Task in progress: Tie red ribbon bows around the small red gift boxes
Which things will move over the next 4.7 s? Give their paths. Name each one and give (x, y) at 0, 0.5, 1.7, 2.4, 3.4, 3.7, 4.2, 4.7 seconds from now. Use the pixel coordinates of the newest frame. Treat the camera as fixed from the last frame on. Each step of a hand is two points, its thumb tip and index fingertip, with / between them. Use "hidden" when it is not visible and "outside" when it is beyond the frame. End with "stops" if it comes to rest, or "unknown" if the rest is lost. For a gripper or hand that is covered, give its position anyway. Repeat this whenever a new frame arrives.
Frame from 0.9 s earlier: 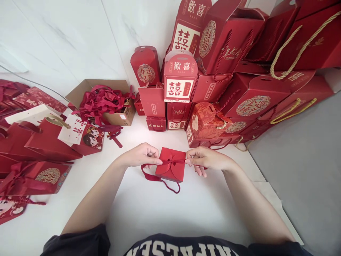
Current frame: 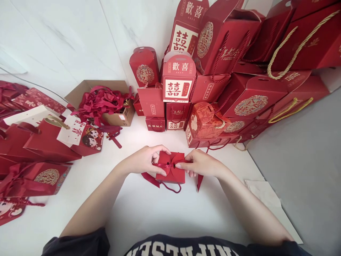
left hand: (167, 176)/(168, 158) (168, 176)/(166, 158) (160, 169)/(150, 169) (167, 170)/(166, 173) (169, 169)/(171, 159) (170, 170)/(170, 164) (170, 165)/(167, 161) (169, 168)/(161, 162)
right hand: (176, 166)/(187, 173) (176, 167)/(184, 172) (185, 164)/(188, 169) (182, 166)/(186, 169) (185, 167)/(182, 169) (173, 167)/(165, 161) (171, 160)/(172, 157) (171, 163)/(170, 162)

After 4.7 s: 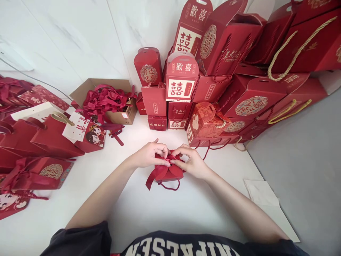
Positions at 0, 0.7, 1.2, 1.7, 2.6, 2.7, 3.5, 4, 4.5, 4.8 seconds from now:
small red gift box with cord handle: (169, 169) (169, 168) (170, 168) (169, 168) (167, 165) (167, 166) (169, 162) stops
left hand: (170, 164)/(163, 159) (169, 164)/(170, 158) (165, 159)/(170, 159) (165, 160)/(171, 163) (167, 164)/(160, 163) (166, 160)/(161, 164) (153, 164)/(159, 176) (154, 159)/(162, 161) (156, 158)/(160, 157) (154, 155)/(160, 155)
right hand: (172, 161)/(172, 159) (177, 161)/(172, 164) (175, 157)/(172, 158) (173, 161)/(168, 161) (172, 159)/(172, 162) (173, 159)/(173, 162) (180, 155)/(180, 155) (179, 160)/(181, 160) stops

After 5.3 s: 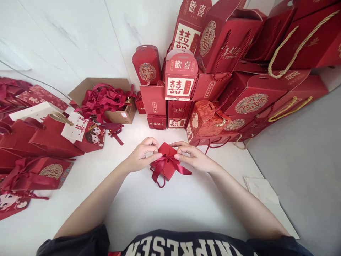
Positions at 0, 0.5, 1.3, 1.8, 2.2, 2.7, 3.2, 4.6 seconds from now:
left hand: (161, 154)/(155, 161) (158, 149)/(150, 157) (163, 155)/(148, 160) (166, 160)/(152, 159) (166, 165)/(151, 160) (165, 165)/(153, 160) (163, 162)/(152, 158) (165, 152)/(149, 155)
right hand: (175, 156)/(179, 163) (178, 154)/(182, 160) (176, 153)/(184, 161) (193, 169)/(197, 170) (178, 155)/(178, 155) (178, 155)/(184, 161) (179, 154)/(182, 163) (184, 168)/(190, 173)

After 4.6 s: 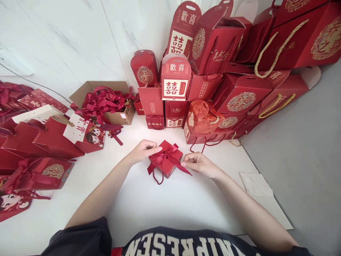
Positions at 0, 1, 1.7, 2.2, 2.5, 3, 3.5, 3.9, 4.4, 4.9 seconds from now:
left hand: (163, 149)/(148, 153) (168, 154)/(152, 153) (168, 162)/(152, 156) (171, 162)/(155, 157) (169, 163)/(153, 156) (167, 166)/(153, 156) (166, 166)/(151, 159) (164, 164)/(148, 156) (163, 165)/(148, 157) (161, 148)/(147, 153)
right hand: (181, 164)/(187, 169) (162, 170)/(159, 173) (172, 141)/(173, 150) (178, 152)/(173, 152) (179, 153)/(175, 147) (178, 151)/(174, 147) (175, 156)/(175, 156) (173, 150)/(180, 156) (174, 150)/(180, 156) (181, 147)/(185, 157)

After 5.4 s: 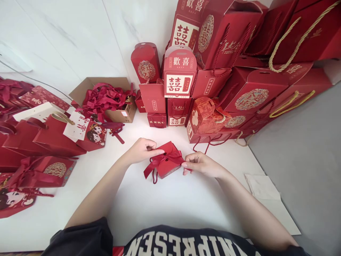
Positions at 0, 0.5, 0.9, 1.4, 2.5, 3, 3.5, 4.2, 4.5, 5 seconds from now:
small red gift box with cord handle: (167, 160) (167, 160) (166, 162) hidden (69, 168) stops
red satin ribbon: (165, 157) (165, 156) (166, 156) hidden (56, 163) stops
small red gift box with cord handle: (252, 92) (252, 92) (252, 92) (252, 92) (250, 89) (251, 95) (206, 127) (156, 164) stops
red satin ribbon: hidden hidden hidden hidden hidden hidden hidden (111, 99) (137, 134) (145, 138)
left hand: (163, 152)/(148, 152) (158, 156)/(152, 153) (170, 175)/(169, 144) unknown
right hand: (182, 164)/(185, 172) (189, 179)/(188, 175) (184, 172)/(185, 170) (182, 167)/(185, 168) (234, 90)/(281, 63) (234, 96)/(293, 52) unknown

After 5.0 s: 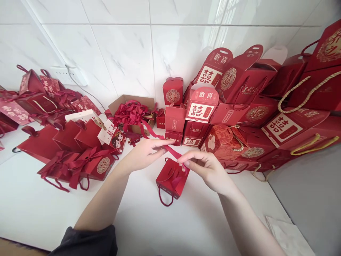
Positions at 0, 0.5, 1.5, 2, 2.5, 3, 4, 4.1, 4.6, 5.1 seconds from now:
red satin ribbon: (170, 150) (173, 163) (185, 158) (219, 174) (223, 186) (226, 196) (202, 180) (202, 180) (199, 187) (199, 187)
left hand: (166, 151)/(175, 141) (150, 136)/(155, 127) (182, 167)/(181, 162) (174, 200)/(168, 201) (171, 186)/(179, 166) (171, 183)/(173, 161) (172, 156)/(174, 159) (174, 163)/(175, 154) (167, 159)/(168, 160) (166, 161)/(169, 160)
right hand: (184, 161)/(178, 162) (187, 180)/(182, 184) (206, 139)/(198, 139) (288, 131)/(272, 132) unknown

